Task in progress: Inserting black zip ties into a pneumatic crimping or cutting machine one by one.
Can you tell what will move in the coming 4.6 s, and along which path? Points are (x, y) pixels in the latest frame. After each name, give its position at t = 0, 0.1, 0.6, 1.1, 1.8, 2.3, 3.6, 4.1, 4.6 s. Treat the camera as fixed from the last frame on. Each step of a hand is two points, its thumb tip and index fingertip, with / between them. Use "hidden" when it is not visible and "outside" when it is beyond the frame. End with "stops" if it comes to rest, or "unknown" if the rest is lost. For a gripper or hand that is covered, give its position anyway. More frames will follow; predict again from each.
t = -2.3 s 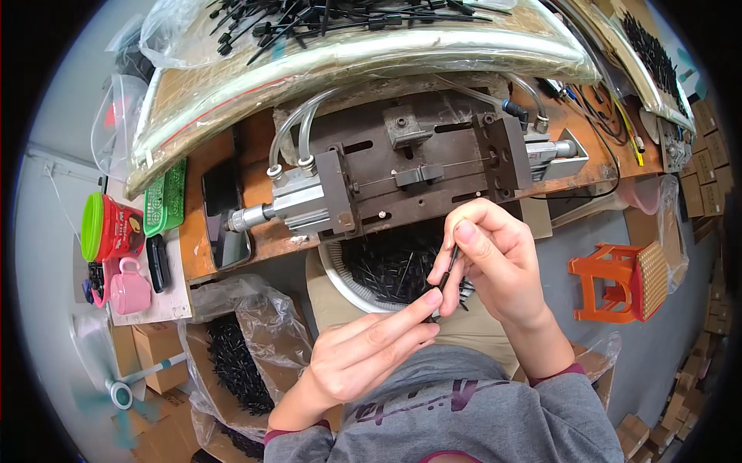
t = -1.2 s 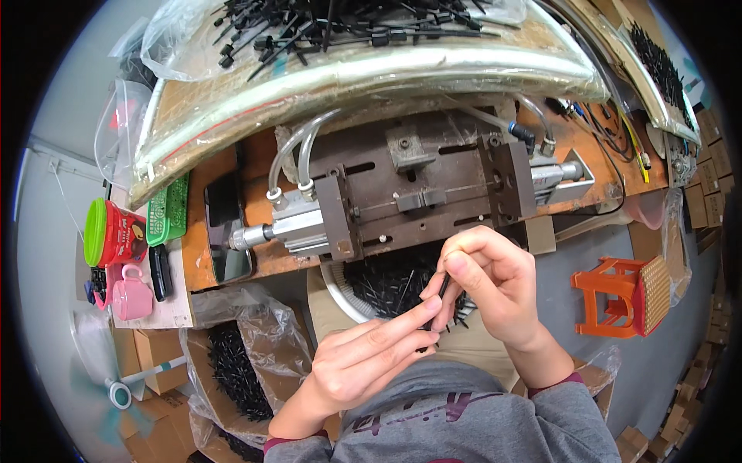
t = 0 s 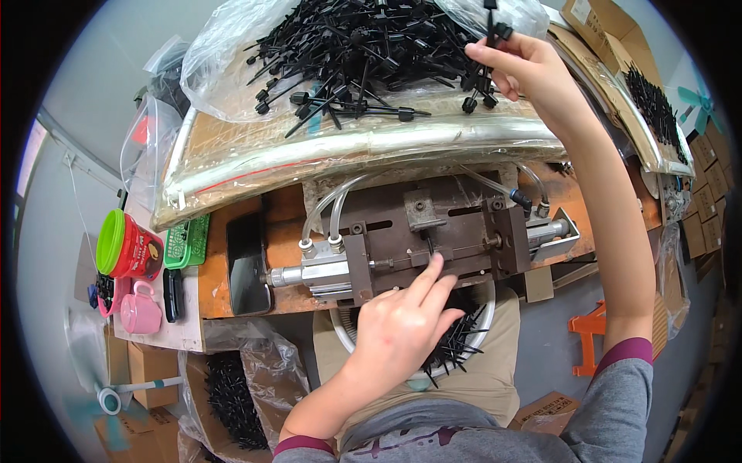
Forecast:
bunch of black zip ties: (486, 60) (489, 68) (506, 194) (509, 244) (529, 232) (522, 297) (513, 264) (428, 244) hidden
black zip tie: hidden hidden (435, 265) (430, 245) hidden hidden hidden hidden hidden
black zip tie: (397, 113) (397, 113) (397, 113) (397, 113) (397, 113) (397, 113) (397, 113) (404, 115) (427, 220)
left hand: (448, 311)/(447, 284) (455, 292)/(443, 252) (438, 323)/(440, 298) (441, 310)/(439, 286) (444, 316)/(436, 300) (439, 311)/(433, 294) (440, 315)/(437, 291) (425, 121)/(394, 114) (438, 305)/(440, 276)
right hand: (470, 52)/(475, 56) (479, 61)/(482, 74) (495, 191)/(483, 189) (509, 235)/(503, 233) (511, 231)/(506, 216) (499, 261)/(492, 230) (492, 312)/(511, 275) (443, 306)/(443, 298) (479, 115)/(483, 93)

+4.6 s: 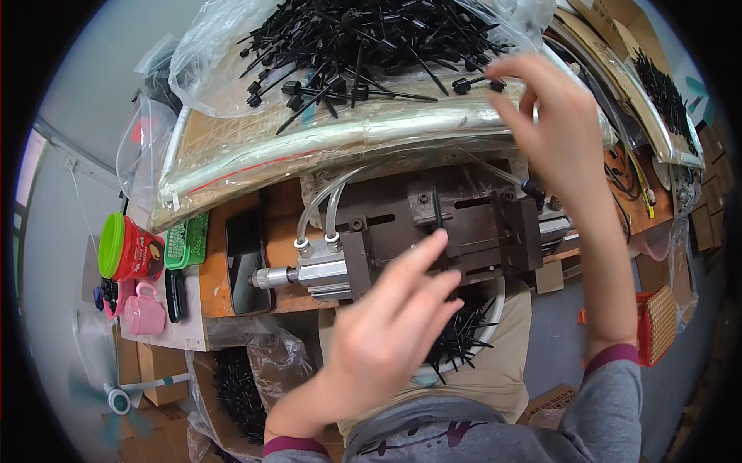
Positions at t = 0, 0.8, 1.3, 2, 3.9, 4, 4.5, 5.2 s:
black zip tie: (475, 81) (468, 288) (441, 241) hidden hidden hidden hidden hidden
bunch of black zip ties: hidden (516, 86) (510, 86) (484, 269) hidden hidden hidden hidden
bunch of black zip ties: hidden hidden hidden hidden hidden hidden (431, 78) (477, 166)
left hand: (450, 307)/(452, 277) (472, 306)/(464, 259) (449, 309)/(448, 293) (473, 286)/(460, 249) (442, 308)/(450, 282) (444, 312)/(452, 287) (448, 307)/(447, 289) (463, 311)/(469, 282)
right hand: (494, 98)/(499, 74) (472, 255)/(450, 218) (511, 92)/(523, 82) (479, 270)/(461, 243) (371, 46)/(345, 34) (372, 49)/(350, 39) (442, 83)/(438, 65) (478, 221)/(479, 178)

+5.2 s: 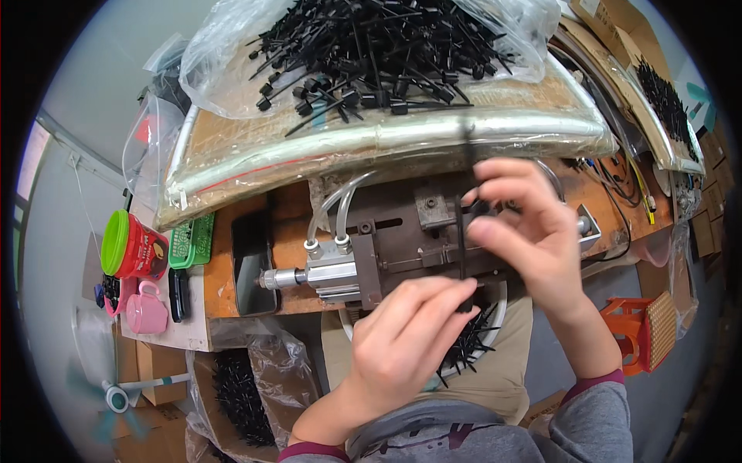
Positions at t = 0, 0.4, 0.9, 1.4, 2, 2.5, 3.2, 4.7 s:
bunch of black zip ties: (473, 174) (526, 196) (472, 289) (437, 243) hidden hidden hidden hidden
black zip tie: (461, 249) (440, 246) (443, 267) hidden hidden hidden hidden hidden
black zip tie: hidden (420, 108) (420, 114) (421, 120) (435, 251) (439, 238) hidden hidden
bunch of black zip ties: hidden hidden hidden hidden (427, 90) (503, 93) (493, 260) (546, 282)
left hand: (461, 313)/(467, 285) (449, 313)/(449, 294) (419, 147)/(414, 128) (389, 117)/(384, 107) (443, 325)/(443, 304) (452, 311)/(448, 292) (457, 321)/(459, 294) (447, 312)/(446, 291)
right hand: (475, 226)/(475, 185) (536, 240)/(529, 201) (472, 318)/(471, 297) (454, 311)/(451, 290) (426, 101)/(437, 89) (512, 115)/(512, 103) (487, 285)/(477, 261) (547, 287)/(528, 288)

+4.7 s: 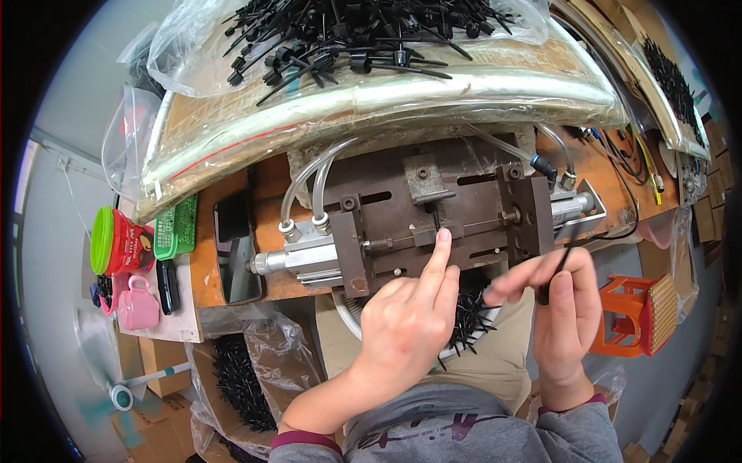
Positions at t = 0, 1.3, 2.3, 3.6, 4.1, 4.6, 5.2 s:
bunch of black zip ties: hidden (443, 64) (525, 234) (521, 280) (522, 289) (486, 290) (440, 269)
left hand: (447, 294)/(446, 271) (450, 291)/(446, 276) (437, 307)/(444, 288) (466, 310)/(463, 279) (446, 303)/(449, 280) (444, 227)/(439, 197) (379, 66)/(389, 37)
right hand: (560, 273)/(539, 272) (469, 63)/(452, 47) (512, 210)/(514, 191) (516, 276)/(513, 257) (484, 316)/(517, 245) (488, 306)/(491, 286) (460, 304)/(458, 296)

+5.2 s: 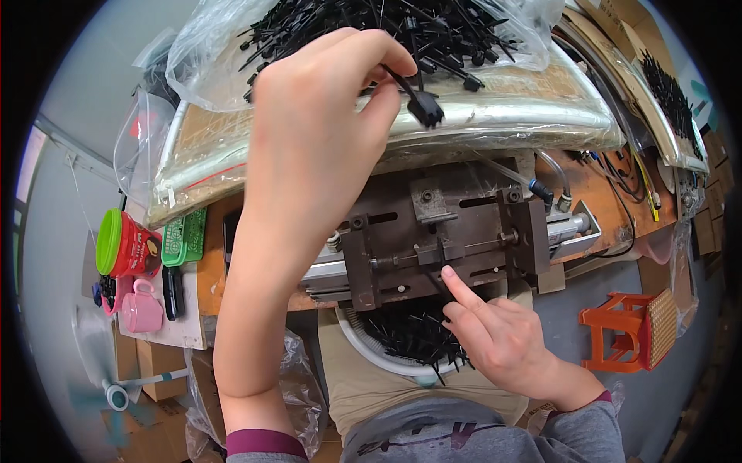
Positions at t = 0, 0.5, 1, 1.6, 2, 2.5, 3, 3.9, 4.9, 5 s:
bunch of black zip ties: (441, 287) (438, 239) hidden hidden hidden hidden hidden hidden hidden hidden
black zip tie: (406, 88) (396, 173) (430, 247) (438, 237) hidden hidden hidden hidden hidden hidden
bunch of black zip ties: hidden hidden hidden (498, 48) (475, 300) (513, 271) (493, 278) (445, 269) hidden hidden
black zip tie: hidden hidden hidden hidden (440, 275) (440, 240) (437, 242) hidden hidden hidden
black zip tie: hidden hidden hidden hidden hidden hidden hidden (430, 184) (437, 234) (436, 235)
left hand: (391, 96)/(401, 68) (397, 266)/(420, 224) (430, 322)/(440, 300) (445, 315)/(452, 286) (447, 329)/(458, 302) (447, 310)/(446, 292) (458, 291)/(453, 265) (420, 201)/(427, 152) (446, 306)/(446, 290) (447, 306)/(445, 290)
right hand: (460, 320)/(458, 312) (460, 310)/(460, 304) (406, 47)/(408, 15) (496, 63)/(491, 52) (493, 273)/(472, 268) (512, 299)/(511, 256) (485, 316)/(495, 295) (468, 180)/(470, 152) (461, 40)/(465, 27) (468, 33)/(476, 23)

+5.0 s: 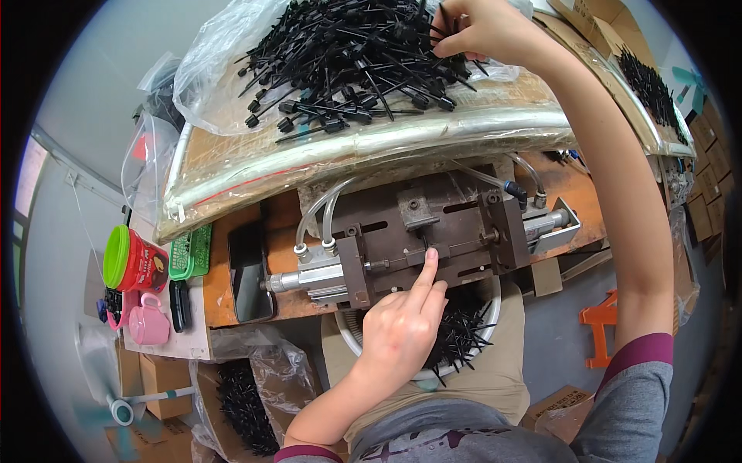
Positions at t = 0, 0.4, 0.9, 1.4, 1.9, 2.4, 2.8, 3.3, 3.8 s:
bunch of black zip ties: (445, 29) (444, 21) (462, 219) (516, 214) (511, 286) (529, 246) (519, 259) (529, 237) (491, 287)
black zip tie: hidden hidden hidden (428, 268) (427, 245) hidden hidden hidden hidden
black zip tie: hidden hidden hidden hidden hidden (436, 270) (428, 243) hidden hidden
black zip tie: hidden hidden hidden hidden hidden hidden hidden (442, 277) (429, 255)
left hand: (440, 305)/(437, 289) (454, 332)/(450, 311) (425, 316)/(405, 232) (441, 335)/(438, 308) (446, 314)/(444, 283) (443, 338)/(440, 317) (443, 311)/(440, 289) (451, 339)/(452, 317) (459, 324)/(455, 296)
right hand: (444, 52)/(451, 42) (431, 22)/(423, 19) (448, 216)/(436, 207) (507, 202)/(493, 194) (506, 282)/(495, 282) (525, 242)/(514, 237) (511, 259)/(507, 249) (510, 243)/(509, 229) (490, 300)/(480, 262)

